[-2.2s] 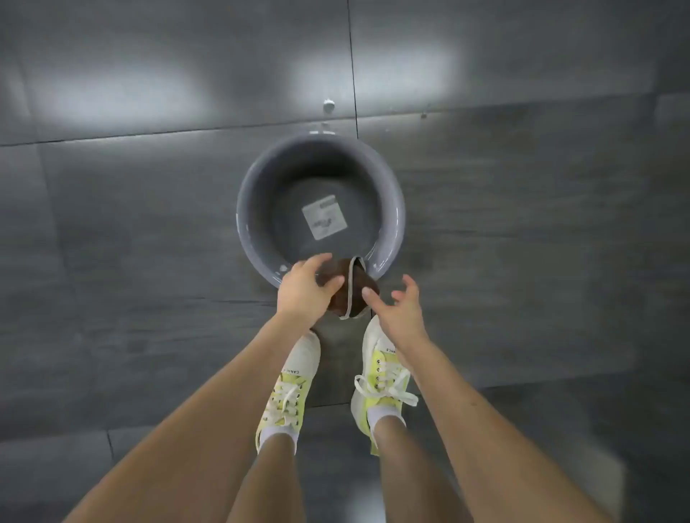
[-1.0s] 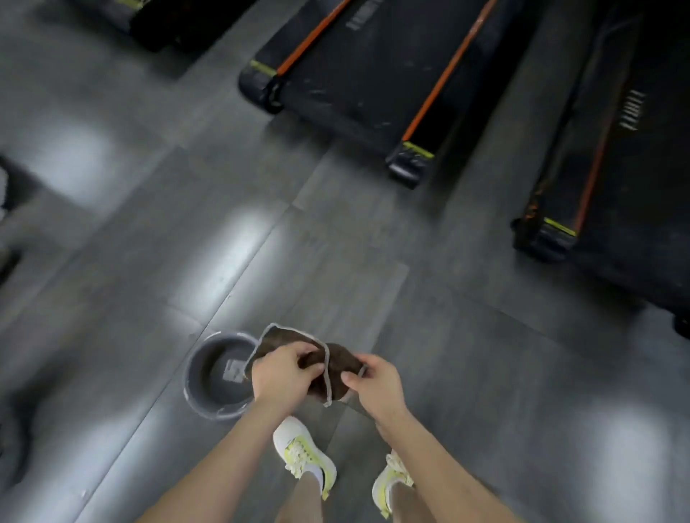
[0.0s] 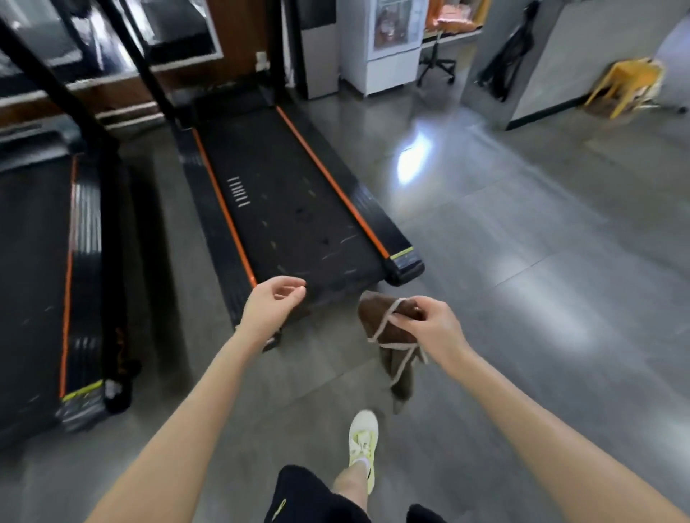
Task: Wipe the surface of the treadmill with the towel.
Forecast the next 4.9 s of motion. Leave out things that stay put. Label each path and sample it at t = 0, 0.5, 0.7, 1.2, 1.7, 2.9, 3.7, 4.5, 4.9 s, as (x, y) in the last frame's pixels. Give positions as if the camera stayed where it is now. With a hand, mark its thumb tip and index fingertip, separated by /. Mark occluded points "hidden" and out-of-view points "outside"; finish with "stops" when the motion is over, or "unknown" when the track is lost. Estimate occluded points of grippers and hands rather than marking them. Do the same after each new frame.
brown towel with grey trim: (392, 336) (500, 193) (512, 157) (471, 85) (421, 38) (332, 81) (285, 132) (270, 119) (270, 117)
left hand: (304, 291)/(307, 287) (396, 179)/(401, 183) (414, 156)/(417, 158) (412, 140)/(416, 138) (383, 79)/(384, 81) (349, 95)/(346, 100) (288, 139)/(284, 142) (269, 133)/(265, 133) (258, 132)/(251, 133)
right hand: (387, 317)/(394, 314) (500, 180)/(504, 181) (509, 146)/(515, 143) (469, 75)/(472, 78) (415, 33)/(425, 28) (324, 74)/(325, 73) (280, 127)/(276, 129) (273, 117)/(268, 119) (274, 120)/(269, 119)

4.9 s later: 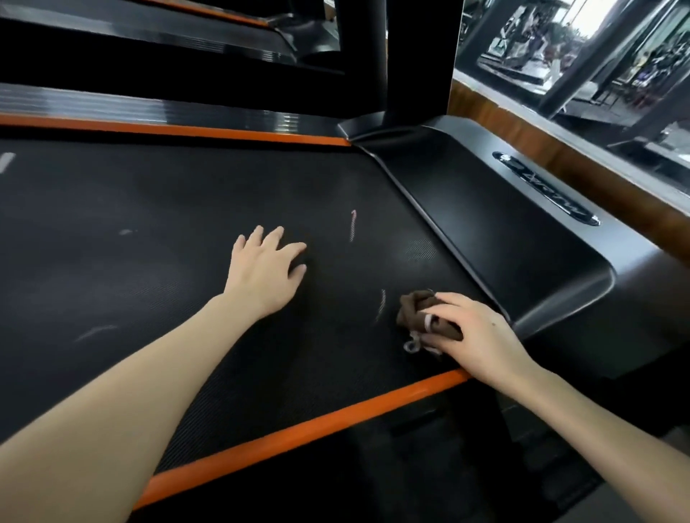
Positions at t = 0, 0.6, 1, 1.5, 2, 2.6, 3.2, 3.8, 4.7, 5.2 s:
brown towel with grey trim: (423, 317) (424, 281) (422, 267) (406, 263) (400, 224) (384, 199) (351, 213) (374, 188) (369, 174) (363, 158)
left hand: (303, 261)/(302, 238) (319, 240)/(311, 217) (317, 241)/(310, 221) (319, 240)/(309, 223) (318, 236)/(312, 217) (301, 208)/(294, 187) (303, 204)/(294, 187) (291, 190)/(280, 171) (291, 185)/(278, 171) (291, 182)/(279, 165)
right hand: (417, 339)/(415, 318) (409, 296)/(409, 273) (402, 267)/(415, 261) (390, 260)/(403, 256) (387, 222)/(399, 225) (367, 197)/(384, 197) (342, 207)/(350, 207) (367, 184)/(372, 184) (349, 167)/(354, 164) (360, 152)/(366, 155)

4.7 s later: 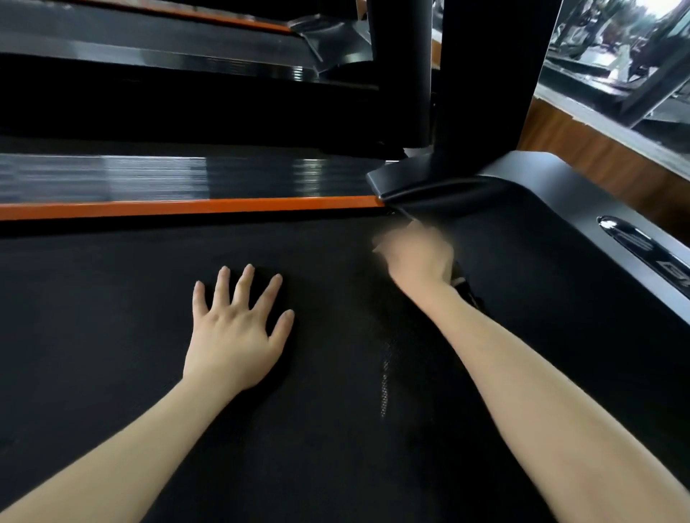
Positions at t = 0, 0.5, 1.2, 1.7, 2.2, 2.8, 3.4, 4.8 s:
brown towel with grey trim: (410, 253) (402, 224) (354, 249) (339, 229) (335, 244) (327, 341) (388, 294) (406, 483)
left hand: (289, 310)/(277, 266) (289, 307)/(277, 261) (288, 307)/(278, 262) (288, 305)/(278, 264) (283, 301)/(258, 265) (270, 301)/(254, 266) (285, 347)/(275, 298) (271, 431)/(262, 366)
right hand: (382, 245)/(389, 237) (398, 217)/(406, 218) (345, 214)/(342, 196) (322, 227)/(328, 214) (319, 237)/(321, 231) (308, 356)/(307, 337) (377, 282)/(374, 270) (394, 519)/(382, 481)

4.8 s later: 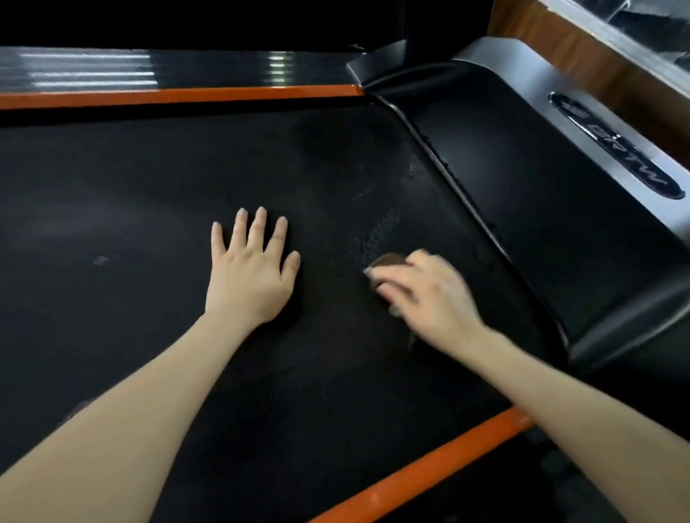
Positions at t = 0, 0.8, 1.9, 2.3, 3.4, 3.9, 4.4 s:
brown towel with grey trim: (390, 270) (403, 365) (354, 275) (328, 253) (297, 220) (304, 178) (272, 183)
left hand: (294, 250)/(279, 213) (294, 251)/(279, 215) (210, 273)/(206, 236) (196, 285)/(198, 250) (161, 265)/(164, 239) (182, 190)/(180, 162) (180, 188)/(180, 159)
right hand: (383, 286)/(374, 275) (391, 392)/(375, 377) (335, 285)/(336, 271) (311, 258)/(304, 247) (278, 221)/(274, 214) (280, 163)/(281, 156) (243, 176)/(242, 169)

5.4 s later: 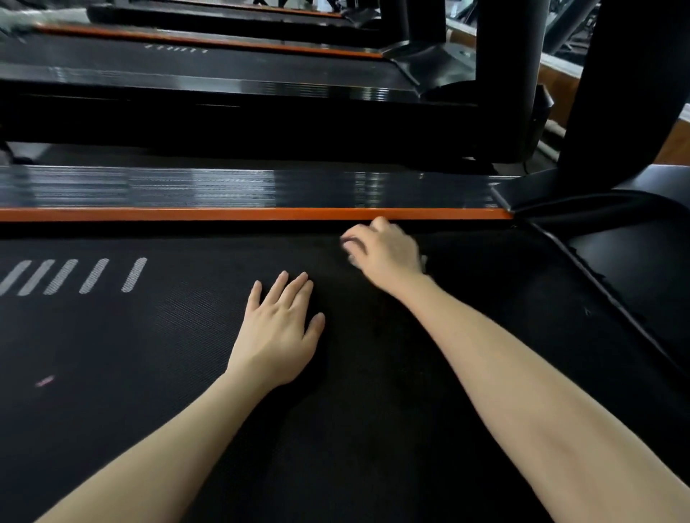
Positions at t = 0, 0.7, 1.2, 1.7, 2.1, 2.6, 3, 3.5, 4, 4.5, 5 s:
brown towel with grey trim: (359, 247) (394, 305) (373, 472) (384, 437) outside outside outside outside (314, 368) (335, 292) (271, 282)
left hand: (323, 309)/(310, 272) (305, 302)/(297, 271) (298, 303)/(299, 274) outside/(178, 480) outside/(180, 477) outside/(178, 481) outside/(176, 483) outside/(173, 470) (174, 404)/(204, 344) (184, 394)/(203, 351) (161, 362)/(175, 325)
right hand: (349, 236)/(349, 227) (376, 295)/(372, 284) (348, 478)/(338, 446) (362, 421)/(357, 400) (481, 520)/(464, 482) outside outside outside (283, 364)/(296, 343) (317, 277)/(334, 265) (254, 276)/(261, 262)

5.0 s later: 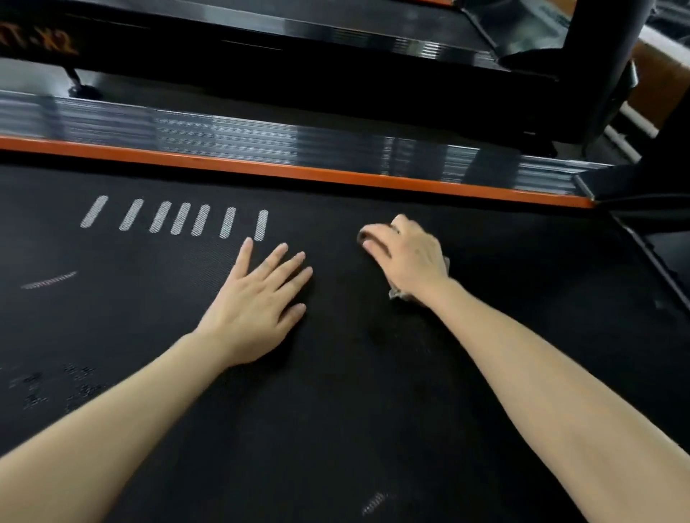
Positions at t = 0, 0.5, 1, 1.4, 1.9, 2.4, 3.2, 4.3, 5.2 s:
brown towel with grey trim: (378, 246) (340, 264) (308, 213) (342, 266) (350, 310) (413, 434) outside (294, 424) (296, 431)
left hand: (304, 305)/(301, 274) (292, 299)/(290, 270) (287, 297)/(290, 270) (283, 294)/(289, 270) (228, 374)/(241, 331) (181, 423)/(200, 371) (176, 426)/(197, 375) (180, 417)/(198, 369) (130, 350)/(131, 307)
right hand: (367, 239)/(367, 226) (328, 266)/(326, 250) (292, 205)/(297, 195) (325, 265)/(327, 253) (336, 300)/(336, 280) (389, 439)/(389, 404) (353, 515)/(348, 462) (275, 412)/(281, 379) (232, 367)/(235, 338)

